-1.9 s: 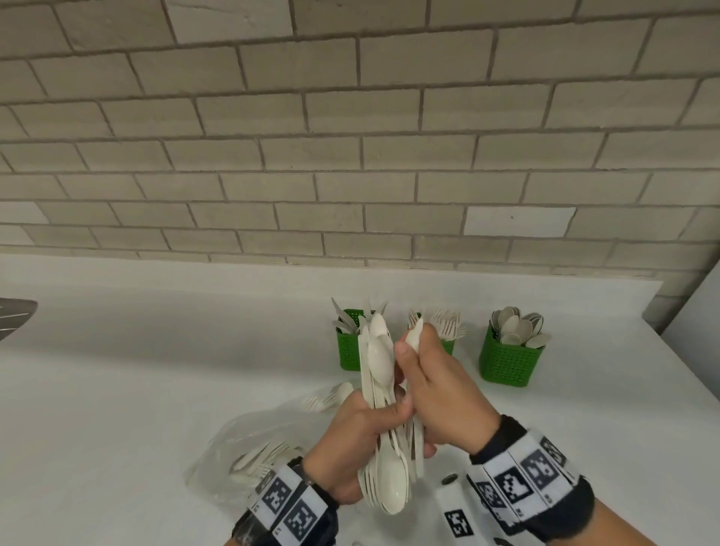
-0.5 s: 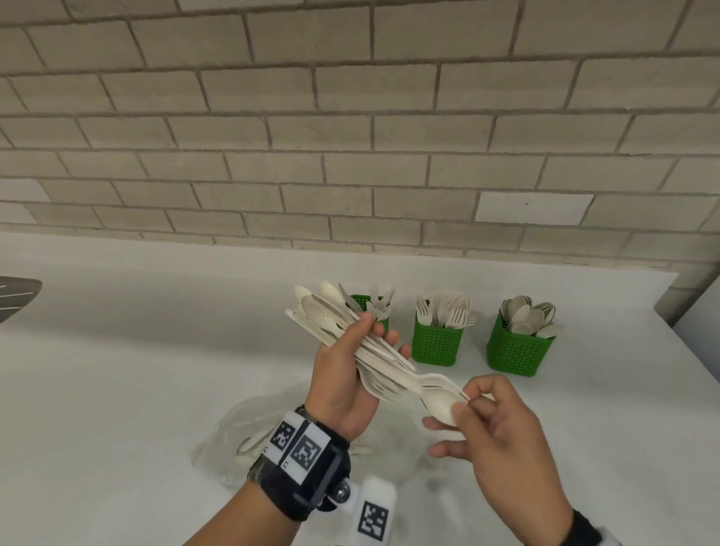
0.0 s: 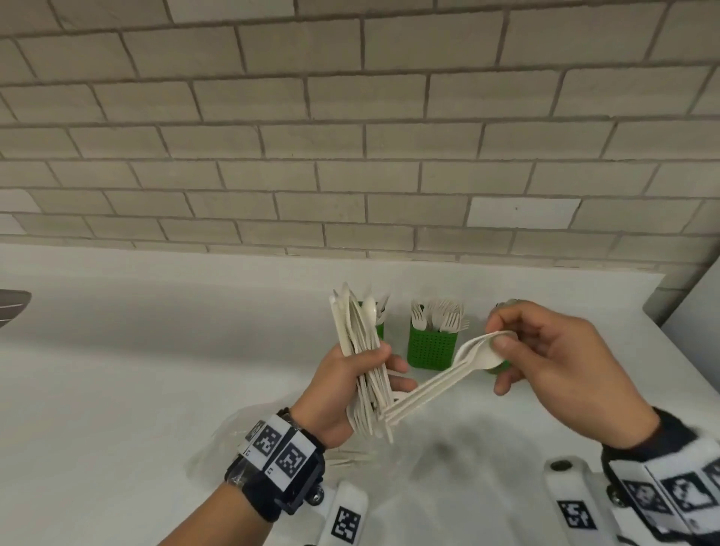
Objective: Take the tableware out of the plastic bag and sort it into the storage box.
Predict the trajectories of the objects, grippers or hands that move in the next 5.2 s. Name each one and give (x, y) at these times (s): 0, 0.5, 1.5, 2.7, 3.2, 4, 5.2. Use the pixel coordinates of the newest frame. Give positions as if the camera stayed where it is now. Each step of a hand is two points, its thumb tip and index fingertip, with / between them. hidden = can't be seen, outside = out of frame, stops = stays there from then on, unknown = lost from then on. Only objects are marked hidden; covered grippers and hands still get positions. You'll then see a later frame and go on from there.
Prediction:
bundle of white plastic cutlery: (363, 360) (384, 385) (378, 375) (399, 398) (403, 398) (375, 351) (355, 357)
few white plastic spoons: (448, 377) (418, 386) hidden hidden hidden hidden hidden
left hand: (393, 347)/(395, 350) (424, 366)/(431, 367) (401, 349)/(410, 338) (441, 385)/(432, 379) (438, 383)/(441, 377) (390, 325)/(394, 321) (392, 356)/(384, 353)
right hand: (497, 338)/(489, 337) (436, 325)/(420, 333) (405, 477)/(403, 449) (423, 318)/(405, 306) (395, 332)/(389, 316) (403, 436)/(407, 410) (496, 376)/(492, 380)

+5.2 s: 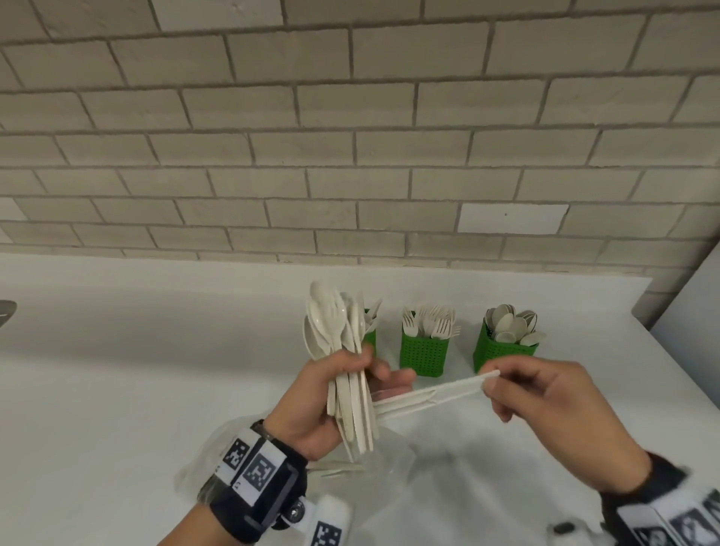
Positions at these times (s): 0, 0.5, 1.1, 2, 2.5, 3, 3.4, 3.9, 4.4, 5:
bundle of white plastic cutlery: (343, 367) (393, 385) (418, 411) (381, 440) (366, 435) (291, 430) (280, 423) (277, 416) (308, 416) (364, 427)
white plastic knife: hidden hidden hidden (421, 418) (401, 416) (377, 273) (356, 299) hidden hidden hidden
left hand: (380, 366)/(372, 363) (425, 403)/(413, 358) (397, 429)/(410, 401) (418, 448)/(428, 432) (400, 442)/(402, 409) (331, 433)/(333, 432) (313, 427)/(319, 419) (313, 413)/(319, 413) (350, 430)/(346, 389) (414, 475)/(428, 427)
right hand: (485, 385)/(481, 388) (432, 341)/(416, 338) (456, 405)/(438, 370) (421, 372)/(429, 376) (397, 380)/(408, 393) (397, 237)/(398, 244) (355, 279)/(358, 279) (366, 276)/(364, 274) (327, 357)/(313, 356) (379, 392)/(373, 384)

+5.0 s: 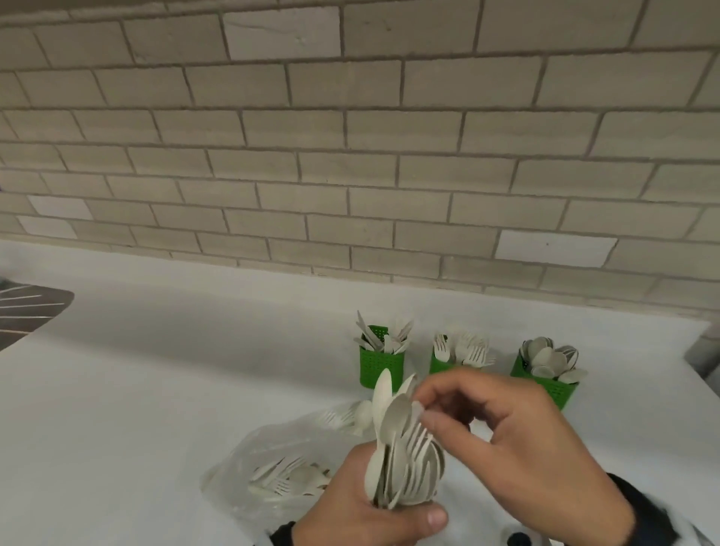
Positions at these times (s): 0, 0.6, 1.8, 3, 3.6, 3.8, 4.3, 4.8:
bundle of white plastic cutlery: (401, 453) (375, 442) (353, 402) (297, 363) (330, 379) (347, 379) (431, 439) (443, 440)
white plastic knife: hidden (445, 327) hidden (382, 320) hidden hidden hidden hidden
left hand: (449, 509)/(470, 461) (412, 473)/(406, 472) (384, 425)/(373, 385) (327, 357)/(309, 381) (351, 377)/(363, 376) (366, 379)/(385, 392) (471, 474)/(469, 469) (475, 471)/(474, 466)
right hand: (419, 419)/(415, 410) (495, 282)/(485, 262) (358, 391)/(355, 382) (394, 286)/(386, 290) (380, 316)/(369, 314) (390, 332)/(380, 320) (446, 402)/(465, 401) (568, 323)/(566, 334)

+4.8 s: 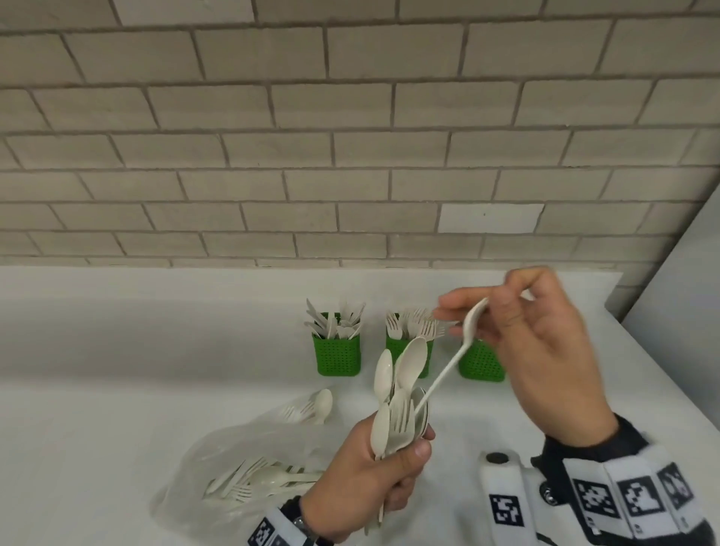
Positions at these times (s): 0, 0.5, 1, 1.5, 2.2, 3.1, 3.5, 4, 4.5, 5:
bundle of white plastic cutlery: (397, 419) (405, 404) (404, 394) (401, 392) (387, 403) (300, 366) (275, 347) (289, 357) (326, 372) (391, 398)
white plastic forks: (453, 358) (482, 438) (473, 419) (456, 411) (433, 416) (457, 288) (412, 280) hidden hidden hidden
left hand: (429, 445)/(428, 438) (440, 430)/(434, 415) (429, 410)/(425, 390) (414, 416)/(439, 395) (420, 423)/(438, 406) (328, 367)/(332, 385) (310, 341)/(302, 369) (322, 358)/(308, 380) (346, 382)/(360, 365) (417, 408)/(438, 409)
right hand: (501, 289)/(501, 300) (459, 381)/(444, 376) (472, 348)/(454, 337) (390, 430)/(414, 381) (381, 432)/(388, 393) (459, 236)/(446, 235) (392, 246)/(393, 269) (385, 289)/(393, 286) (373, 321)/(372, 318) (414, 388)/(411, 359)

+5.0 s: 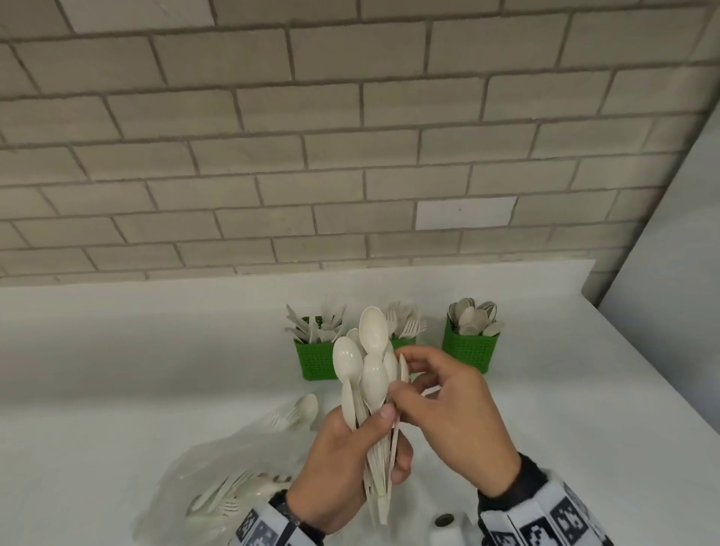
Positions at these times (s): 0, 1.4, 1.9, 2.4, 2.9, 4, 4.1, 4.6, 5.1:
bundle of white plastic cutlery: (370, 400) (368, 404) (390, 413) (378, 409) (360, 411) (350, 408) (350, 408) (361, 358) (362, 365)
small bunch of white plastic spoons: (398, 414) (424, 411) (446, 420) (444, 432) (426, 425) (509, 289) (499, 284) (476, 295) hidden
left hand: (395, 408)/(417, 408) (404, 424)/(422, 397) (422, 438)/(436, 422) (405, 436)/(407, 426) (396, 418)/(405, 409) (374, 419)/(391, 433) (374, 418)/(391, 432) (399, 369)/(379, 373) (401, 372)/(381, 390)
right hand: (393, 388)/(388, 360) (424, 383)/(428, 345) (418, 361)/(421, 348) (399, 397)/(400, 365) (411, 380)/(398, 361) (510, 246)/(520, 256) (495, 239)/(513, 250) (454, 289)/(470, 286) (466, 308)/(465, 289)

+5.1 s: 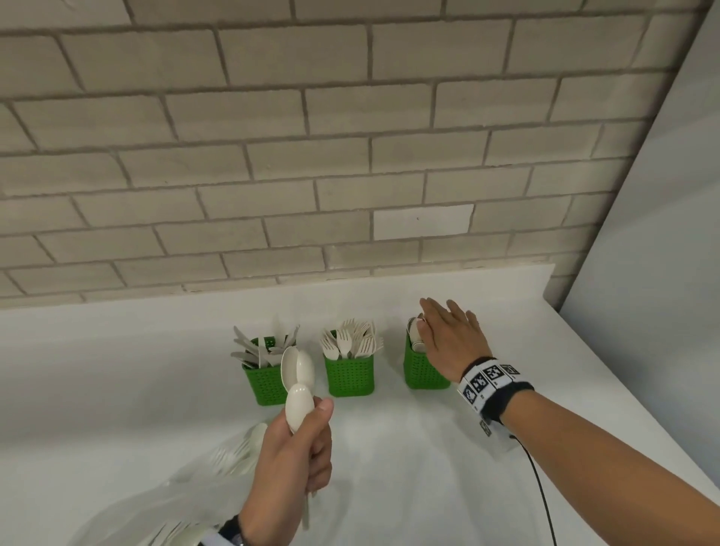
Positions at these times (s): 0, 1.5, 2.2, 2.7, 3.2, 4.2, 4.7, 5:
bundle of white plastic cutlery: (299, 401) (314, 451) (333, 443) (430, 371) (476, 267) hidden hidden hidden
white plastic spoon: hidden (373, 448) (389, 460) (440, 406) hidden hidden hidden hidden
left hand: (342, 406)/(321, 427) (342, 447)/(367, 461) (365, 450)/(355, 451) (357, 480)/(368, 418) (270, 520)/(282, 498) (181, 522)/(195, 511) outside/(206, 479) outside/(217, 504)
right hand: (423, 322)/(423, 301) (379, 380)/(364, 401) (322, 440)/(346, 430) (442, 332)/(438, 327) (449, 250)/(460, 263) (444, 299)/(437, 296) (432, 392)/(426, 392) (411, 472)/(400, 481)

